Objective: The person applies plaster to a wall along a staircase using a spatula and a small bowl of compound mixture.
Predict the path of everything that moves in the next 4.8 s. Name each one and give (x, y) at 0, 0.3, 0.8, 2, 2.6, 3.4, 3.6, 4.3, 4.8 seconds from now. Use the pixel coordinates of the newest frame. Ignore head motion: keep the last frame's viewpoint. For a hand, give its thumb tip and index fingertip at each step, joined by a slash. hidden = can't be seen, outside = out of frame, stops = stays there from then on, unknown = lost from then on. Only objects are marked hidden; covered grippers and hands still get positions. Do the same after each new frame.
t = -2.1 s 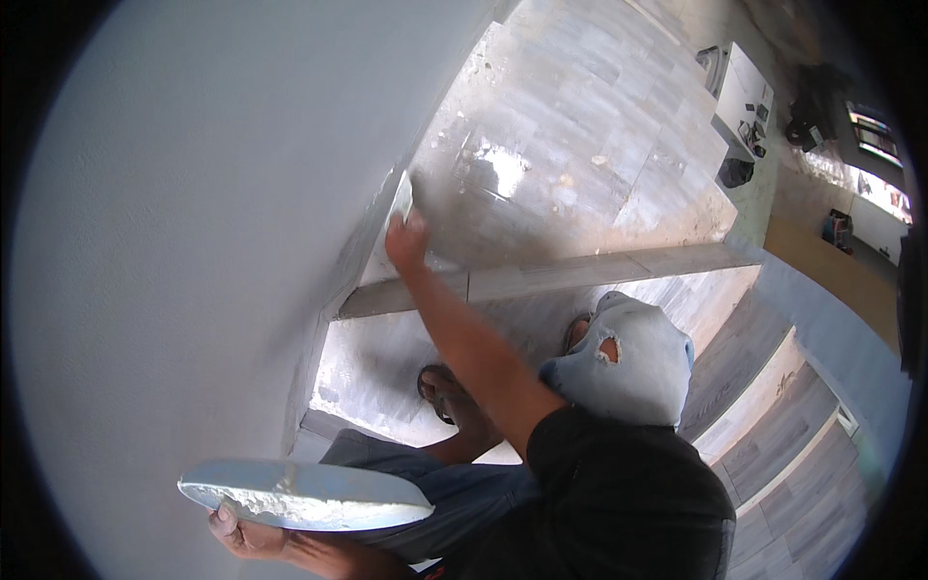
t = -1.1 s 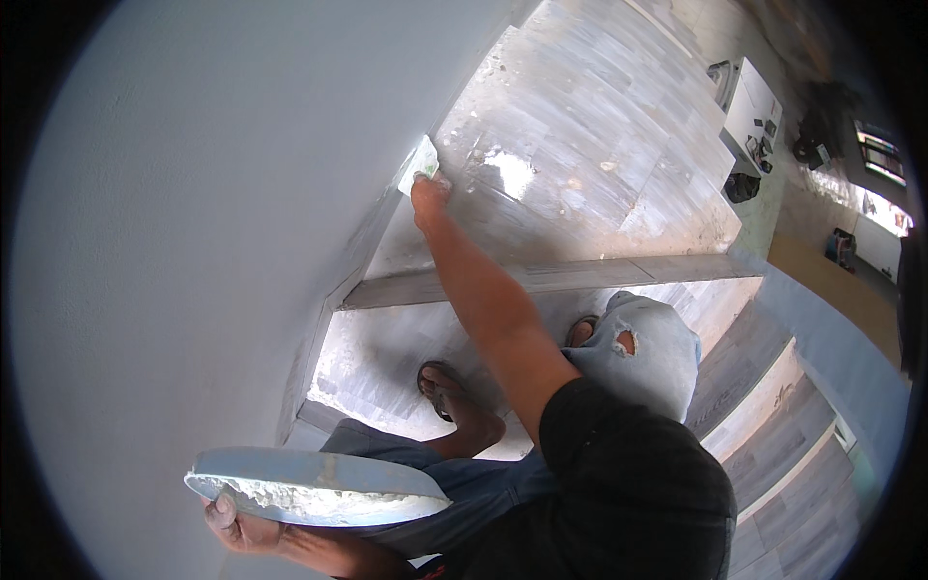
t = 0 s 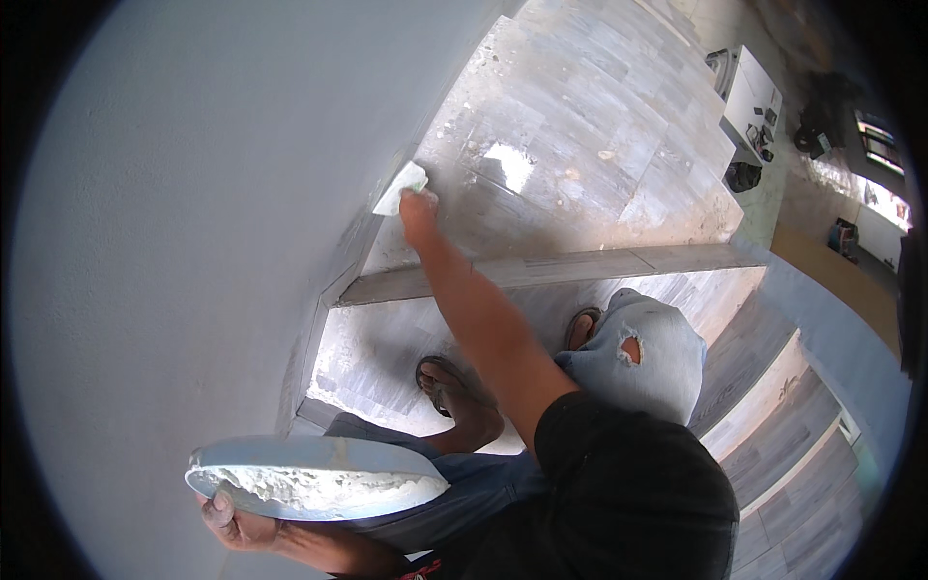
light blue bowl of plaster: (316, 478) (317, 488) (313, 481) (313, 473) (308, 466) (311, 462) (309, 452) (309, 459) (308, 464)
white and green plastic spatula: (402, 188) (404, 167) (403, 173) (416, 172) (357, 223) (396, 200) (383, 187) (404, 165) (397, 202)
left hand: (211, 496)/(198, 452) (209, 504)/(199, 457) (209, 503)/(197, 459) (213, 502)/(199, 448) (209, 491)/(199, 444) (210, 490)/(200, 438) (208, 476)/(199, 428) (208, 486)/(195, 434) (210, 492)/(196, 440)
right hand: (399, 199)/(405, 198) (418, 165)/(417, 171) (406, 179)/(412, 184) (428, 178)/(424, 180) (348, 239)/(351, 241) (397, 210)/(401, 206) (367, 209)/(371, 212) (405, 182)/(410, 178) (399, 213)/(400, 214)

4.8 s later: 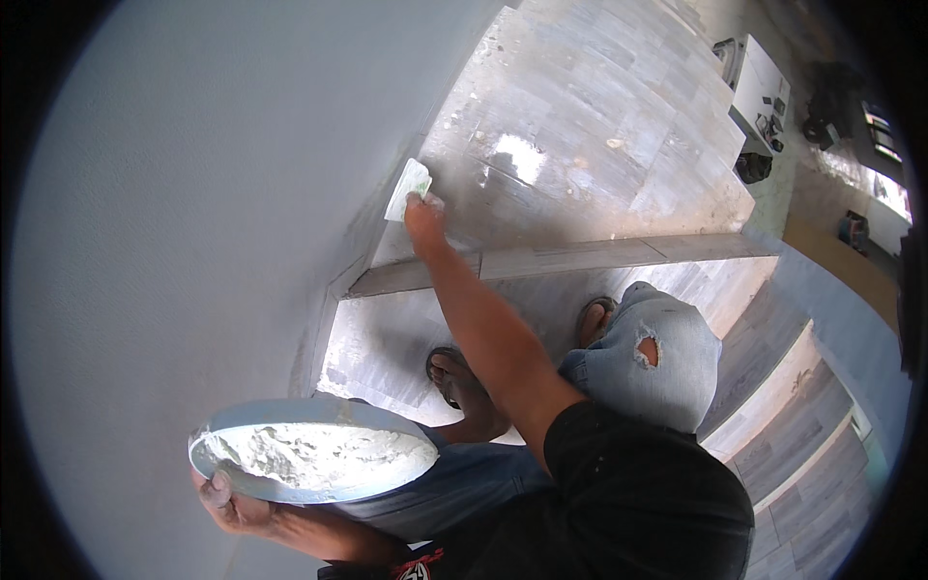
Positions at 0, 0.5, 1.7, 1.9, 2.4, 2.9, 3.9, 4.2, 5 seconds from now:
light blue bowl of plaster: (313, 451) (313, 454) (311, 443) (315, 446) (298, 400) (320, 262) (465, 167) (446, 141) (208, 391)
white and green plastic spatula: (409, 190) (357, 224) (347, 235) (352, 268) (414, 155) (457, 204) (575, 240) (650, 239) (364, 240)
left hand: (212, 477)/(200, 425) (217, 486)/(205, 433) (210, 458)/(206, 410) (213, 477)/(206, 420) (205, 440)/(201, 396) (236, 325)/(233, 283) (374, 156)/(402, 140) (330, 153)/(358, 129) (178, 466)/(164, 443)
right hand: (411, 201)/(412, 202) (345, 245)/(352, 247) (343, 256)/(353, 241) (350, 294)/(351, 281) (426, 176)/(427, 172) (511, 216)/(504, 211) (631, 266)/(610, 210) (669, 272)/(661, 218) (360, 265)/(363, 249)

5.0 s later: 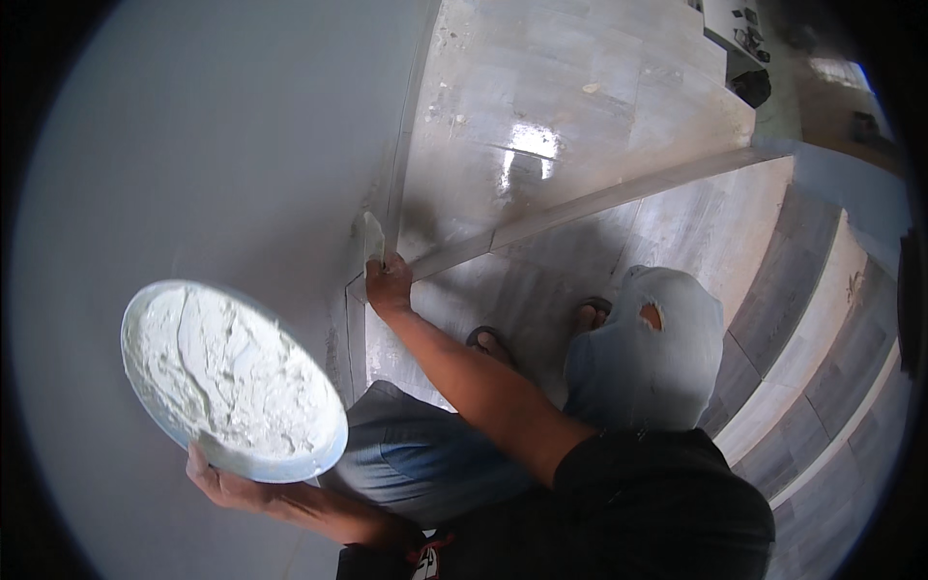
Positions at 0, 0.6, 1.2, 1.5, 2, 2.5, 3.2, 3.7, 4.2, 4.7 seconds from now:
light blue bowl of plaster: (233, 381) (230, 397) (231, 387) (228, 391) (235, 395) (237, 397) (235, 398) (232, 392) (247, 423) (269, 460)
white and green plastic spatula: (374, 238) (379, 238) (376, 202) (381, 224) (386, 209) (367, 235) (363, 245) (371, 253) (427, 129) (407, 144)
left hand: (205, 449)/(195, 432) (195, 456)/(194, 433) (198, 453)/(195, 433) (196, 452)/(196, 432) (200, 457)/(199, 437) (203, 460)/(200, 443) (199, 461)/(195, 440) (200, 459)/(195, 441) (204, 479)/(205, 449) (224, 512)/(221, 489)
right hand: (375, 260)/(376, 246) (375, 254)/(376, 250) (368, 228)/(371, 224) (374, 248)/(375, 245) (384, 226)/(385, 223) (369, 260)/(368, 243) (372, 267)/(373, 259) (369, 286)/(370, 272) (429, 148)/(436, 143) (413, 163)/(421, 153)

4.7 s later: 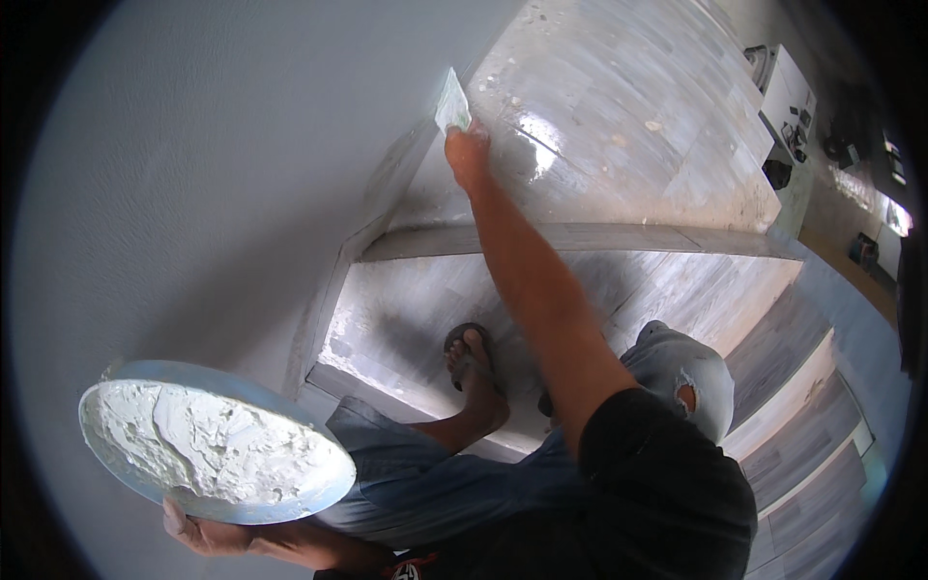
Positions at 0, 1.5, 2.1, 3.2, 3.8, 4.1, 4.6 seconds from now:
light blue bowl of plaster: (216, 442) (308, 511) (325, 503) (319, 514) stops
white and green plastic spatula: (452, 104) (442, 181) (400, 169) (454, 110) (460, 101) (433, 144) (451, 114)
left hand: (164, 506)/(158, 472) (240, 554)/(234, 528) (251, 540)/(242, 513) (245, 548)/(238, 528) stops
right hand: (452, 127)/(462, 120) (438, 195)/(448, 189) (399, 187)/(410, 178) (445, 133)/(455, 131) (469, 120)/(474, 120) (440, 158)/(455, 154) (450, 134)/(459, 126)

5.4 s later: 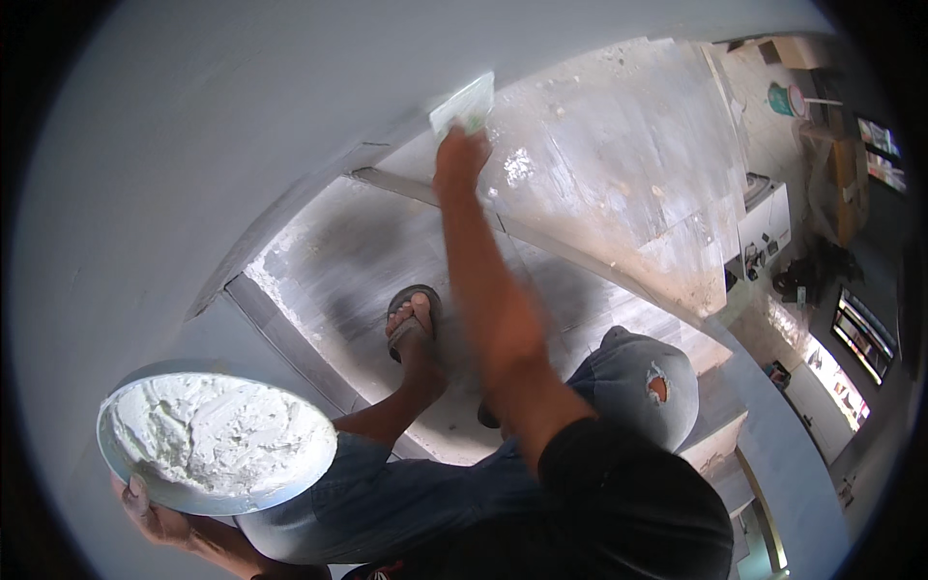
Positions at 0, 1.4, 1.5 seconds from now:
light blue bowl of plaster: (216, 439) (306, 345) (310, 342)
white and green plastic spatula: (464, 107) (370, 220) (370, 222)
left hand: (130, 482)/(119, 441) (268, 340)/(276, 332) (270, 335)/(278, 328)
right hand: (450, 127)/(458, 127) (385, 240)/(389, 210) (387, 241)/(392, 209)

